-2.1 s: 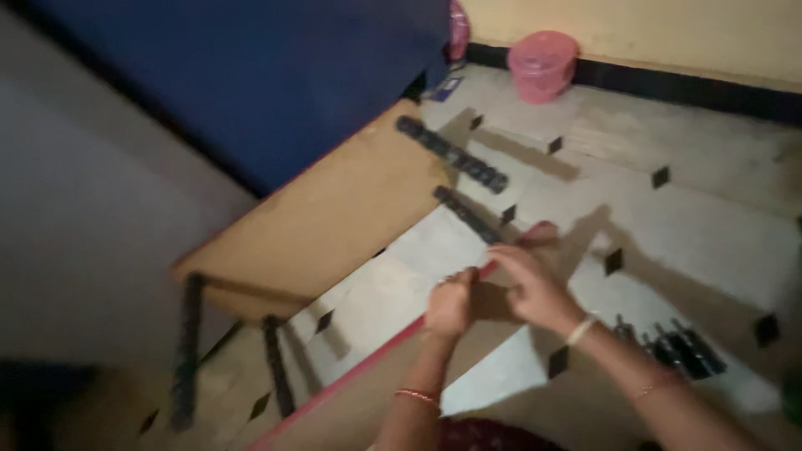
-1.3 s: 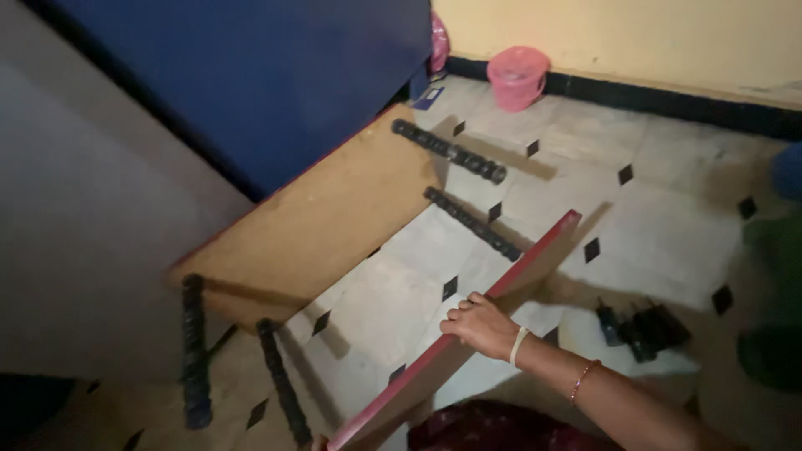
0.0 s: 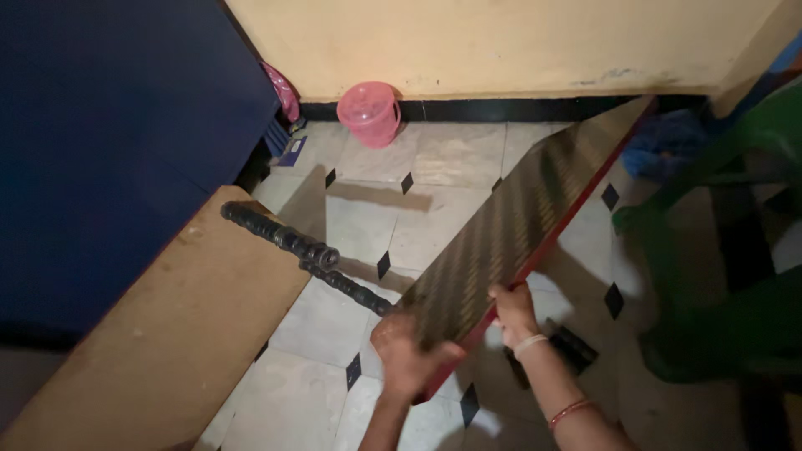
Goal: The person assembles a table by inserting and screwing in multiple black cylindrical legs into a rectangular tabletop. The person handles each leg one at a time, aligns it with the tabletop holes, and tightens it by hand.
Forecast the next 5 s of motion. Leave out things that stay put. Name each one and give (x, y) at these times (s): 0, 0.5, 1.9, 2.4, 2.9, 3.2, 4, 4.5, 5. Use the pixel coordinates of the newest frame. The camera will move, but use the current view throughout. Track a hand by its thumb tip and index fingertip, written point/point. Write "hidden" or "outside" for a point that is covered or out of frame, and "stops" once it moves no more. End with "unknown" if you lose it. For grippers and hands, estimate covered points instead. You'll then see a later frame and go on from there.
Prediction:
patterned board with red edge: (520, 232) (514, 247) (509, 231) (510, 230) (495, 224) stops
tabletop with black legs: (157, 336) (157, 336) (157, 336) (157, 336) (157, 336) (157, 336) (157, 336) (136, 357) (140, 367)
black leg end segment: (315, 252) (315, 252) (315, 252) (315, 252) (315, 252) (315, 252) (277, 260) (267, 258) (296, 324)
black leg middle segment: (277, 234) (277, 234) (277, 234) (277, 234) (277, 234) (277, 234) (277, 234) (242, 235) (271, 283)
left hand: (453, 352)/(412, 325) (421, 366)/(424, 364) (428, 351)/(431, 354) (420, 346)/(420, 341) (420, 373)/(395, 362) (371, 406)/(345, 385) (317, 375)/(305, 355) (256, 367)/(250, 346) (303, 332)/(308, 323)
right hand: (493, 289)/(500, 282) (512, 316)/(511, 315) (568, 320)/(563, 309) (570, 323)/(565, 312) (521, 300)/(515, 291) (445, 291)/(441, 279) (333, 239)/(329, 227) (317, 258)/(333, 231) (352, 322)/(365, 292)

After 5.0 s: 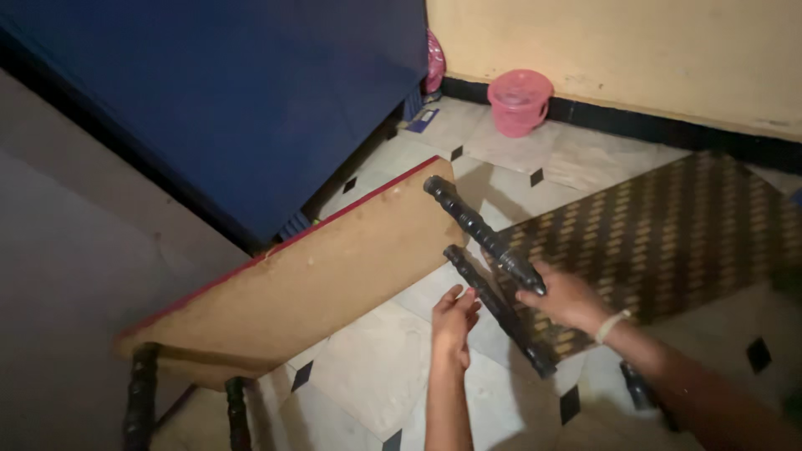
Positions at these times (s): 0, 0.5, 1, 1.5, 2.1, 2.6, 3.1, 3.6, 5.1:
black leg end segment: (524, 273) (557, 322) (558, 320) (550, 320) (544, 331) (552, 317) (549, 324) stops
black leg middle segment: (482, 234) (504, 263) (507, 266) (504, 264) (499, 276) (502, 267) stops
left hand: (469, 292)/(463, 287) (479, 253)/(501, 253) (491, 229)/(497, 243) (494, 229)/(497, 240) (495, 241)/(493, 246) (497, 239)/(496, 243) (499, 240)/(499, 241) (496, 237)/(498, 240) (501, 234)/(502, 234)
right hand: (521, 296)/(530, 273) (542, 311)/(528, 317) (541, 312)/(526, 309) (529, 315)/(518, 311) (511, 316)/(510, 311) (522, 304)/(515, 306) (527, 322)/(531, 299) (532, 319)/(518, 325) (532, 317)/(534, 298)

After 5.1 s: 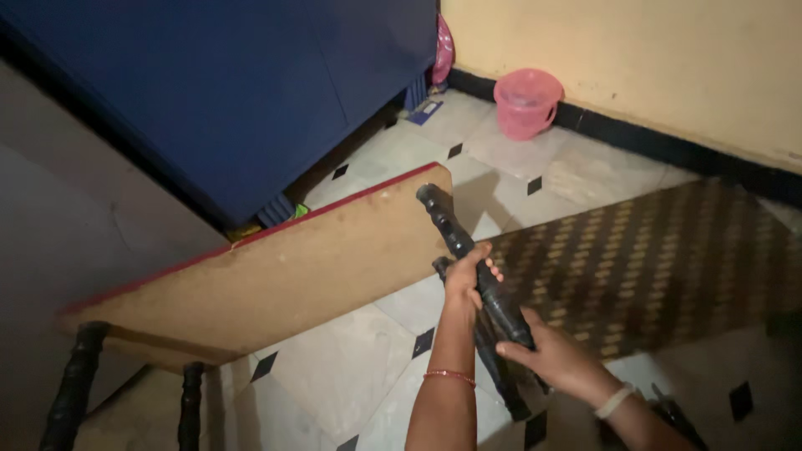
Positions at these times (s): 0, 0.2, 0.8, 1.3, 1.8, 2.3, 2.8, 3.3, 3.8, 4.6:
black leg end segment: (531, 355) (535, 357) (539, 359) (537, 359) (533, 361) (528, 365) (527, 371) (529, 368) (541, 362) (543, 371)
left hand: (488, 245)/(489, 245) (489, 245)/(489, 247) (484, 248)/(487, 246) (483, 249)/(485, 247) (482, 250)/(485, 252) (483, 251)/(484, 253) (486, 253)/(488, 253) (490, 254)/(490, 257) stops
right hand: (509, 341)/(514, 317) (535, 310)/(503, 321) (520, 318)/(504, 320) (502, 328)/(501, 319) (500, 329)/(510, 327) (496, 335)/(502, 334) (491, 331)/(493, 330) (516, 322)/(491, 329) (532, 318)/(496, 332) (503, 333)/(489, 340)

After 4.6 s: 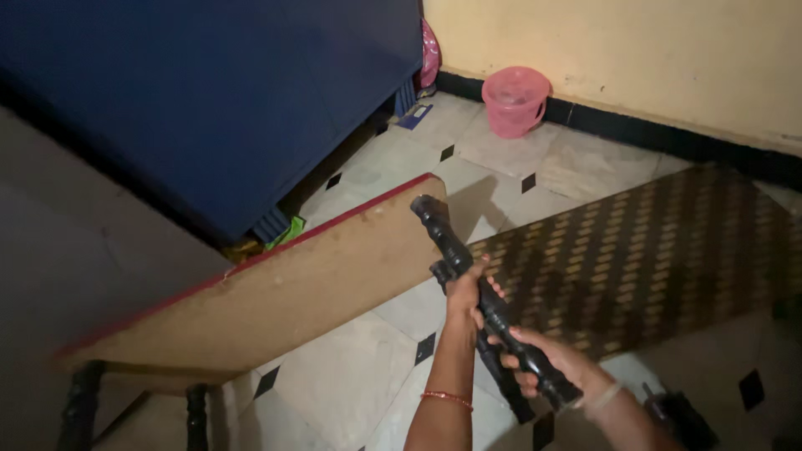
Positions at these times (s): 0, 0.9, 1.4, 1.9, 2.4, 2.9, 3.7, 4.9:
tabletop with black legs: (272, 296) (293, 291) (328, 268) (370, 248) (364, 250) (296, 278) (286, 304) (298, 303)
black leg end segment: (544, 372) (621, 362) (697, 387) (719, 399) stops
black leg middle segment: (482, 293) (486, 293) (471, 293) (462, 285) (458, 287) (462, 291) (494, 317) (502, 327)
left hand: (485, 258)/(485, 263) (486, 251)/(488, 271) (476, 254)/(477, 260) (467, 248)/(468, 256) (462, 249)/(463, 256) (469, 256)/(473, 269) (449, 325)/(444, 317) (434, 342)/(433, 334)
right hand: (504, 334)/(490, 341) (607, 352)/(604, 346) (674, 397)/(698, 377) (705, 421)/(708, 396) (697, 417)/(707, 395) (677, 366)/(673, 366) (477, 320)/(480, 313) (494, 338)/(496, 336)

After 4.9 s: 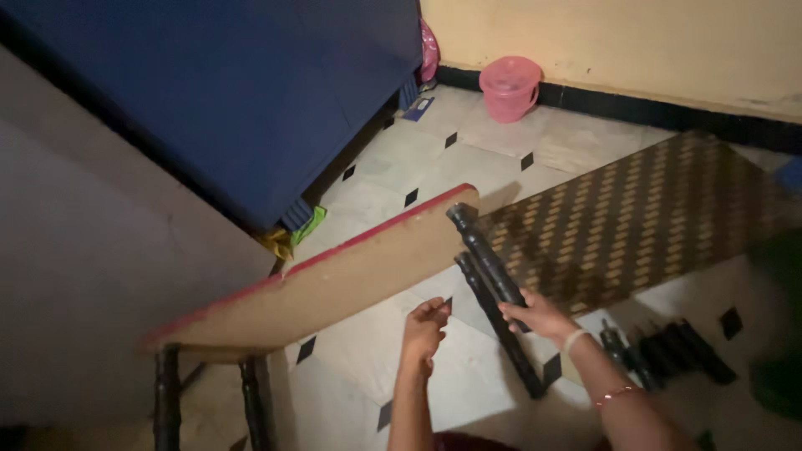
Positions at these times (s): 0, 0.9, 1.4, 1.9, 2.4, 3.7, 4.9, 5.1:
tabletop with black legs: (326, 282) (318, 270) (325, 263) (322, 264) (314, 269) (315, 273) (312, 273) (313, 267)
black leg middle segment: (508, 296) (515, 312) (522, 325) (516, 319) stops
left hand: (447, 310)/(446, 304) (481, 250)/(484, 263) (490, 242)/(495, 249) (493, 241)/(494, 244) (494, 238)/(495, 243) (490, 236)/(492, 243) (488, 248)/(493, 254) (486, 252)/(492, 256)
right hand: (500, 305)/(503, 304) (494, 294)/(494, 295) (501, 307)/(499, 312) (500, 316)/(501, 316) (503, 309)/(500, 310) (499, 306)/(513, 305) (493, 302)/(498, 305) (507, 287)/(488, 297)

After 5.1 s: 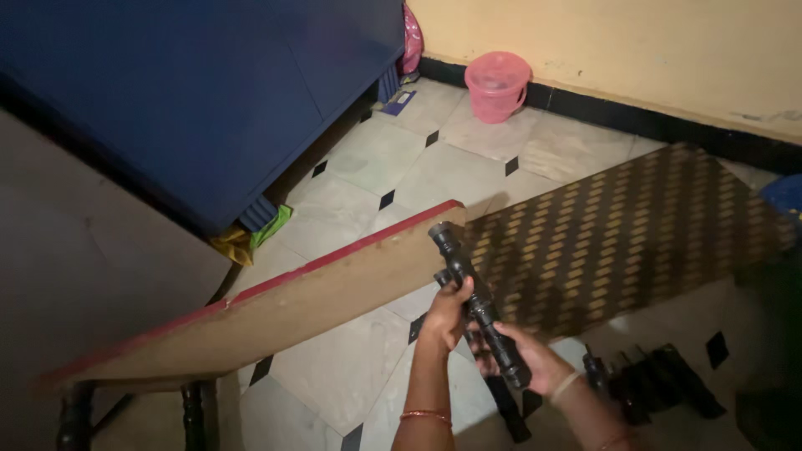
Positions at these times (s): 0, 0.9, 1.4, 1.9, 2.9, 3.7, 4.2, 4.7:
tabletop with black legs: (273, 308) (273, 311) (275, 310) (279, 313) (385, 254) (385, 254) (385, 254) (287, 316)
black leg middle segment: (505, 352) (506, 352) (505, 351) (510, 335) (700, 355) (689, 360) hidden hidden
left hand: (472, 278)/(477, 281) (470, 283)/(475, 288) (468, 283)/(473, 287) (470, 283)/(474, 288) (425, 313)/(431, 312) (431, 331)/(429, 334) (396, 293)/(394, 286) (420, 286)/(403, 244)
right hand: (496, 321)/(475, 331) (491, 326)/(482, 335) (489, 336)/(486, 334) (492, 342)/(497, 318) (696, 366)/(707, 343) (702, 369)/(687, 345) (578, 273)/(567, 263) (461, 254)/(447, 257)

